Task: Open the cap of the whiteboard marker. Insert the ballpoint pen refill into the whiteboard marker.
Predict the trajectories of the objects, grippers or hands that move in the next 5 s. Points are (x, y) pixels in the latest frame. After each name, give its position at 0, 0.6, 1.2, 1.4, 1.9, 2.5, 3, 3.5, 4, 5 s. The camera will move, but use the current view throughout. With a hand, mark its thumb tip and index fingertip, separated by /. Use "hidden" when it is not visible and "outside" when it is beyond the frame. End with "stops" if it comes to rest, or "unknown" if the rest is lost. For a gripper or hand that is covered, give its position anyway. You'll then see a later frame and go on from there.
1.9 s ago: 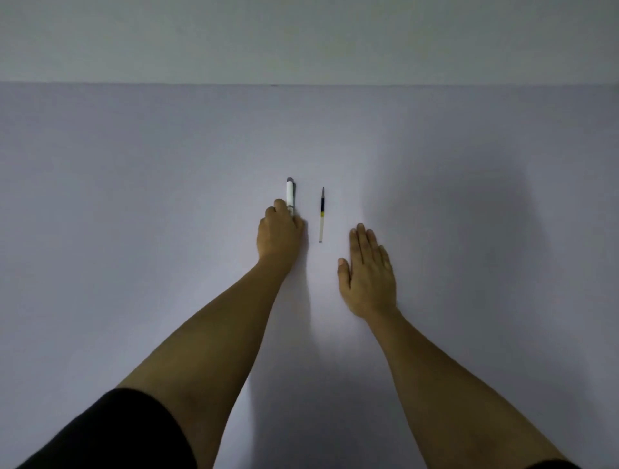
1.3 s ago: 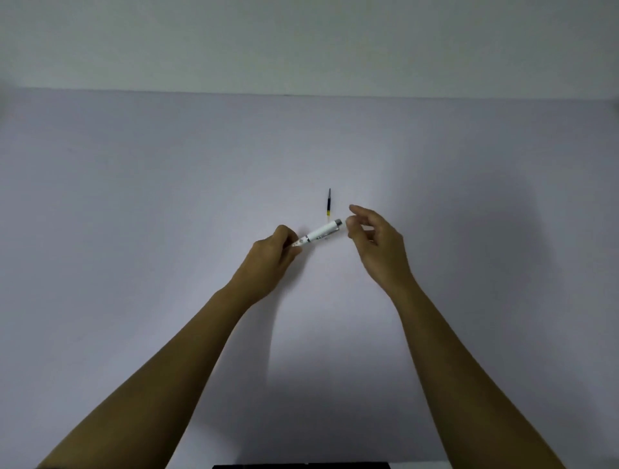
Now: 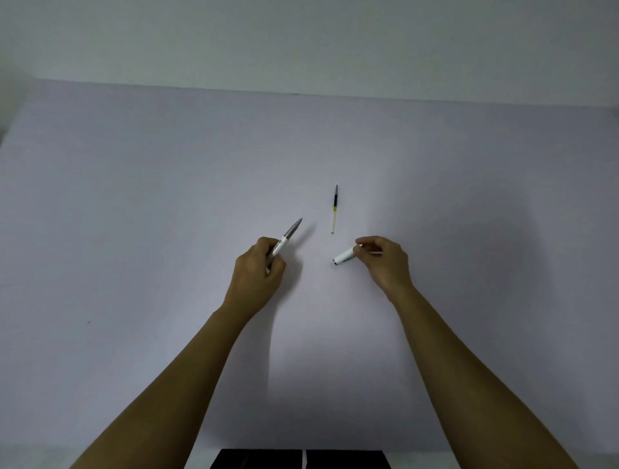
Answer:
white pen barrel: (274, 252) (286, 247) (296, 251) (297, 246) (296, 253) (292, 258) (293, 261) (292, 258) (288, 253) (282, 242)
gray metal pen tip section: (293, 228) (312, 224) (331, 240) (326, 238) (328, 247) (335, 247) (326, 253) (327, 250) (335, 241) (367, 192)
left hand: (274, 257)/(279, 247) (288, 249)/(291, 240) (295, 254)/(291, 247) (292, 253)/(289, 245) (290, 258)/(290, 249) (287, 261)/(289, 251) (288, 265)/(290, 256) (287, 260)/(289, 252) (286, 257)/(288, 248) (280, 247)/(284, 243)
right hand: (356, 247)/(357, 242) (370, 226)/(368, 222) (327, 246)/(322, 240) (326, 232)/(326, 240) (327, 237)/(327, 251) (322, 259)/(323, 247) (326, 241)/(324, 243) (324, 236)/(327, 251) (322, 241)/(322, 236) (376, 196)/(375, 189)

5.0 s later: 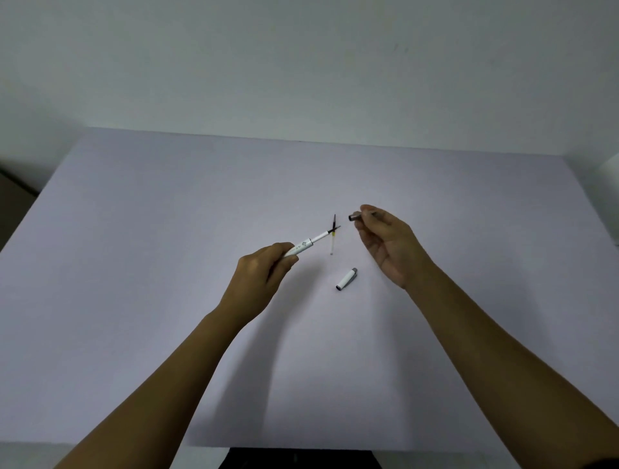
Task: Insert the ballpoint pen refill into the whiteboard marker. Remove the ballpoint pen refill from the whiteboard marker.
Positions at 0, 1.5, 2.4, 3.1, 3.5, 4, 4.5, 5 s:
white pen barrel: (293, 251) (295, 248) (289, 227) (283, 229) (291, 230) (289, 233) (286, 237) (289, 239)
gray metal pen tip section: (359, 215) (353, 287) stops
white refill with black tip: (317, 238) (346, 206) (341, 237) stops
clear refill with black and yellow ink: (333, 235) (333, 235) (331, 218) (312, 182) (316, 175) (310, 191) (309, 195) (303, 210)
left hand: (291, 257)/(293, 254) (292, 252)/(295, 250) (288, 229)/(289, 230) (283, 231)/(284, 229) (292, 231)/(293, 229) (288, 237)/(288, 231) (279, 246)/(281, 245) (284, 248)/(285, 247)
right hand: (366, 218)/(364, 212) (360, 196)/(358, 195) (333, 216)/(342, 216) (318, 196)/(315, 197) (324, 190)/(321, 188) (318, 202)/(314, 199) (326, 191)/(321, 194) (316, 202)/(315, 206)

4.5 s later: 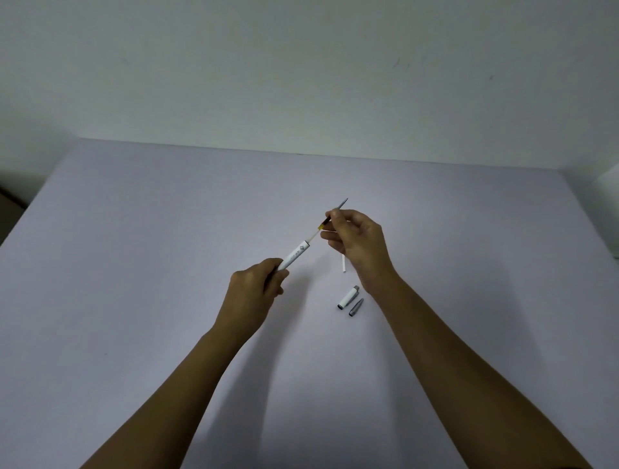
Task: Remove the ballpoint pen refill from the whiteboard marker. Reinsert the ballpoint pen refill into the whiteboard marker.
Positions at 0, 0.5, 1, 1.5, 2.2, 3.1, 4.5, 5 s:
white pen barrel: (289, 258) (292, 261) (291, 264) (288, 272) (299, 277) (297, 269) (291, 270) (293, 275)
gray metal pen tip section: (356, 308) (356, 308) (356, 308) (358, 312) (360, 230) (331, 251) (328, 258) (334, 263)
clear refill with black and yellow ink: (321, 226) (315, 239) (313, 240) (307, 248) (325, 259) hidden hidden hidden
left hand: (282, 269)/(284, 267) (288, 271)/(289, 270) (286, 273)/(289, 274) (285, 281)/(287, 281) (293, 284)/(295, 284) (288, 276)/(292, 277) (280, 276)/(288, 273) (282, 280)/(289, 278)
right hand: (331, 212)/(326, 215) (321, 224)/(320, 227) (363, 253)/(354, 265) (355, 302)/(365, 302) (367, 225)/(365, 221) (337, 248)/(339, 239) (331, 255)/(333, 248) (330, 264)/(332, 262)

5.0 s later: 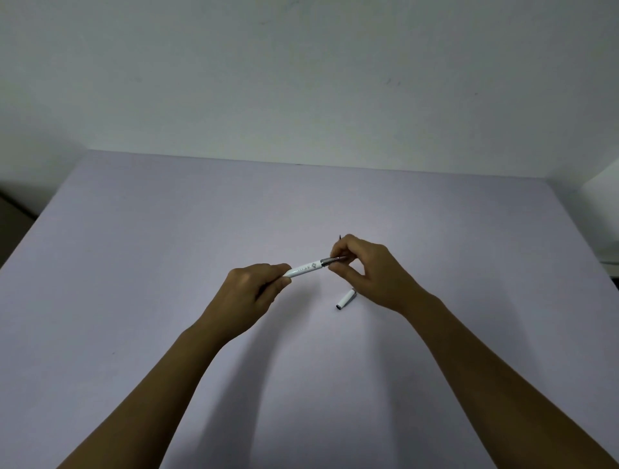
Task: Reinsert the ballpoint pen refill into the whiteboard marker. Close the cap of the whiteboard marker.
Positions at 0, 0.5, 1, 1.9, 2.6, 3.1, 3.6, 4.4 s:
white pen barrel: (295, 272) (300, 275) (299, 275) (299, 269) (280, 280) (287, 276) (281, 267) (300, 272)
white pen cap with clip: (346, 299) (346, 299) (346, 299) (346, 299) (347, 299) (346, 257) (334, 243) (309, 244)
gray metal pen tip section: (333, 260) (334, 265) (337, 264) (335, 260) (314, 265) (320, 263) (313, 251) hidden
left hand: (286, 277)/(291, 275) (290, 278)/(296, 276) (288, 278)/(294, 280) (289, 273)/(292, 274) (271, 287)/(276, 285) (278, 283)/(283, 282) (274, 274)/(274, 275) (300, 283)/(288, 303)
right hand: (329, 262)/(331, 260) (333, 258)/(338, 267) (332, 271)/(334, 260) (334, 256)/(336, 258) (343, 294)/(352, 287) (350, 246)/(356, 247) (344, 231)/(349, 237) (351, 245)/(348, 242)

